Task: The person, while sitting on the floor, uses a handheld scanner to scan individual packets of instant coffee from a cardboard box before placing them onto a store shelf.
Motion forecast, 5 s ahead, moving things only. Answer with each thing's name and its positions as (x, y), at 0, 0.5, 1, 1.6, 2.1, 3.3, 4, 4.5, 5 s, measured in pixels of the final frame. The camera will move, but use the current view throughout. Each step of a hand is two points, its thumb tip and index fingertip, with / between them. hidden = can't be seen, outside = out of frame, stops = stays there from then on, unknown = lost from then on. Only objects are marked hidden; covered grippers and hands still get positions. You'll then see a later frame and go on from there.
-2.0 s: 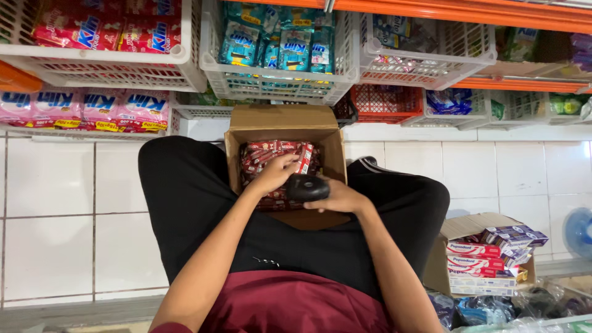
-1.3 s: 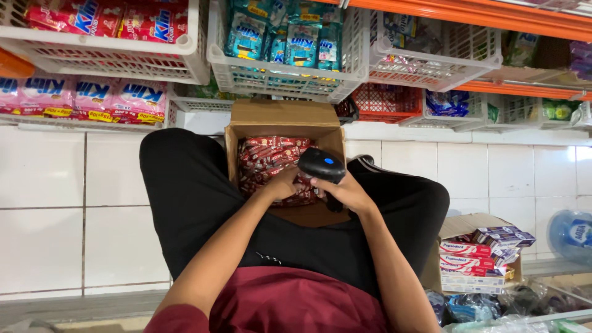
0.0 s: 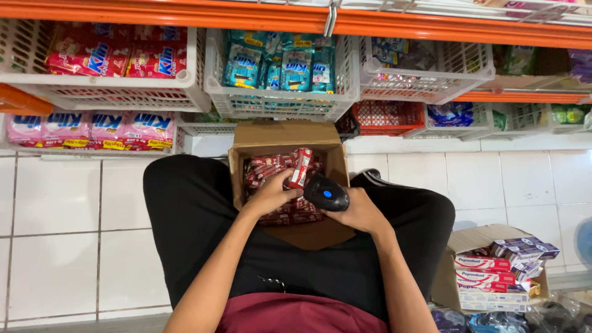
black handheld barcode scanner: (326, 193) (341, 171) (321, 193) (339, 176) (321, 199) (346, 166) (316, 197) (328, 180) (315, 203)
strip of red Nescafe coffee sachets: (301, 169) (308, 181) (299, 174) (305, 181) (302, 175) (308, 184) (299, 178) (298, 188) (299, 182)
left hand: (302, 193)/(301, 179) (297, 170)/(296, 170) (293, 168)/(296, 168) (297, 166)/(303, 168) (296, 177)/(298, 172) (305, 179)/(313, 181) (298, 172)/(301, 177) (300, 174)/(299, 173) (299, 166)/(304, 176)
right hand: (324, 212)/(328, 200) (328, 185)/(323, 174) (318, 211)/(322, 204) (325, 187)/(316, 176) (322, 215)/(325, 203) (331, 173)/(330, 164) (311, 218)/(314, 207) (324, 199)/(328, 195) (309, 226)/(313, 215)

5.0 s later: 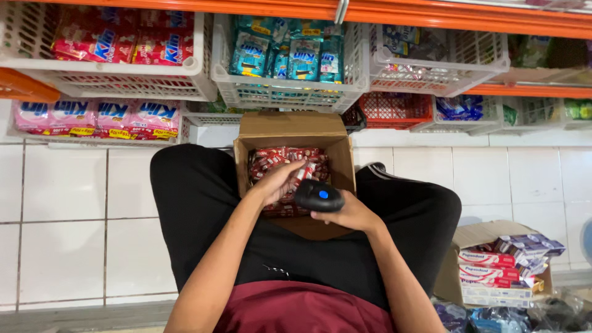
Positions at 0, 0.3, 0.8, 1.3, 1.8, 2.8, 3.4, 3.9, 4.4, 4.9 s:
black handheld barcode scanner: (319, 195) (330, 175) (340, 170) (327, 190) (326, 189) (320, 198) (299, 213) stops
strip of red Nescafe coffee sachets: (303, 174) (308, 190) (310, 181) (308, 168) (302, 183) (297, 176) (294, 162) (297, 154) (320, 169) (326, 163)
left hand: (303, 158)/(308, 168) (306, 168)/(312, 176) (301, 160)/(309, 164) (303, 169)/(304, 165) (303, 167)/(306, 160) (295, 167)/(303, 163) (301, 162)/(296, 156) (289, 153)/(272, 136) (299, 168)/(293, 160) (314, 164)/(323, 152)
right hand: (313, 218)/(317, 207) (317, 191)/(317, 187) (327, 182)/(319, 172) (326, 209)/(328, 198) (318, 210)/(321, 203) (325, 218)/(327, 209) (316, 219)/(306, 207) (304, 193)/(302, 186) (339, 172)/(331, 173) (332, 155)/(330, 139)

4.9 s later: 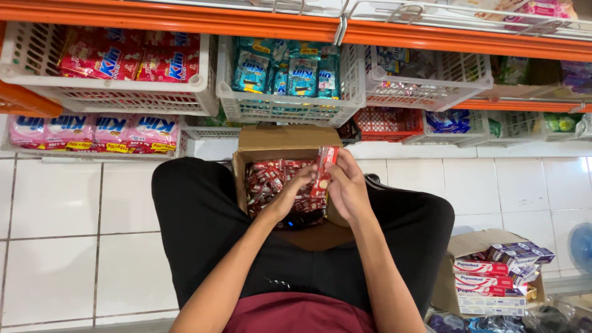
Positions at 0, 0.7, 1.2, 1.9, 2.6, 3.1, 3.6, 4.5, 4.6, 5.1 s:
strip of red Nescafe coffee sachets: (323, 172) (288, 154) (278, 162) (247, 160) (297, 156) (302, 156) (297, 147) (384, 180) (383, 176) (350, 156)
left hand: (311, 173)/(319, 162) (298, 161)/(297, 152) (283, 154)/(284, 145) (221, 140)/(221, 134) (293, 160)/(293, 143) (320, 187)/(305, 152) (308, 165)/(300, 151) (392, 183)/(384, 178) (388, 181)/(380, 177) (354, 175)/(340, 155)
right hand: (329, 165)/(327, 150) (296, 205)/(299, 178) (286, 219)/(283, 202) (316, 199)/(319, 189) (326, 177)/(327, 149) (315, 154)/(325, 137) (308, 188)/(314, 169) (298, 211)/(296, 205) (302, 212)/(300, 207) (307, 208)/(308, 204)

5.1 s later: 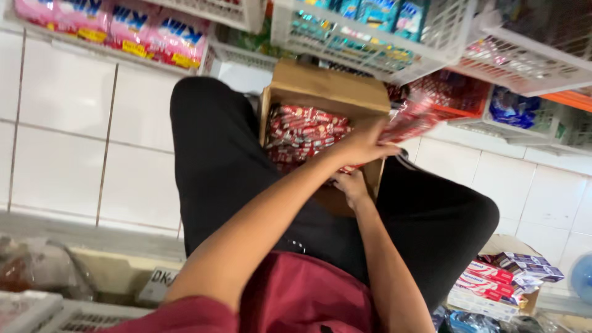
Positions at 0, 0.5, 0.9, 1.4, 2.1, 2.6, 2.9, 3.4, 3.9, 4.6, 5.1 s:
strip of red Nescafe coffee sachets: (400, 128) (314, 112) (324, 119) (354, 128) (351, 114) (366, 120) (397, 128) (463, 162) outside hidden hidden
left hand: (398, 151)/(390, 123) (324, 89)/(310, 77) (310, 84)/(298, 76) (355, 117)/(355, 103) (358, 124)/(359, 97) (373, 153)/(371, 117) (381, 158)/(381, 106) (403, 204)/(412, 184) (471, 43)/(522, 5) unknown
right hand: (330, 170)/(332, 165) (341, 173)/(347, 151) (395, 190)/(394, 166) (369, 147)/(380, 121) (389, 162)/(385, 148) (371, 130)/(414, 84) (382, 120)/(386, 111) (520, 151)/(533, 114) outside unknown

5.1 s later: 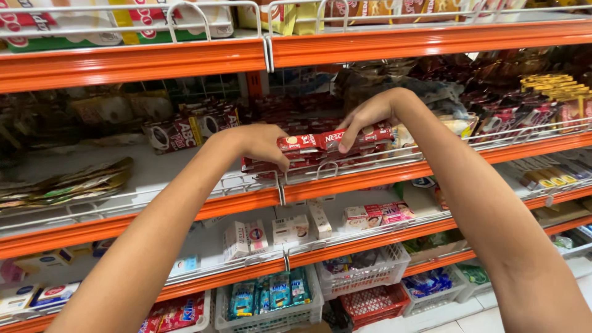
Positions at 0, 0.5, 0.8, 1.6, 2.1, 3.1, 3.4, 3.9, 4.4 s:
strip of red Nescafe coffee sachets: (324, 144) (324, 151) (321, 147) (320, 151) (308, 160) stops
left hand: (284, 171)/(282, 163) (283, 175)/(284, 165) (280, 172)/(277, 164) (293, 168)/(281, 141) (281, 171)/(274, 143) (269, 161)/(268, 155) (274, 162)/(265, 152) (271, 161)/(256, 144) (267, 161)/(261, 150)
right hand: (344, 149)/(337, 142) (345, 154)/(337, 154) (341, 152)/(334, 145) (334, 159)/(328, 132) (337, 169)/(338, 143) (338, 161)/(335, 141) (338, 157)/(334, 138) (346, 153)/(341, 134) (352, 154)/(342, 138)

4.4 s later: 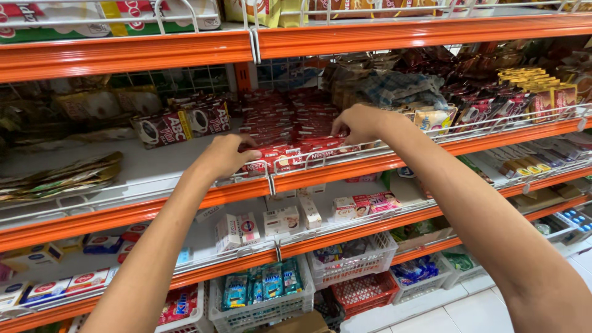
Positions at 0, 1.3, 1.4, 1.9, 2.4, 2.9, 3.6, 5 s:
strip of red Nescafe coffee sachets: (298, 155) (286, 149) (284, 148) (310, 140) (310, 140) hidden hidden hidden
left hand: (259, 156)/(253, 145) (259, 145)/(248, 141) (259, 141)/(249, 136) (295, 248)/(292, 226) outside outside outside outside
right hand: (344, 148)/(334, 133) (296, 138)/(303, 140) (297, 138)/(304, 138) (312, 226)/(303, 204) outside outside outside outside

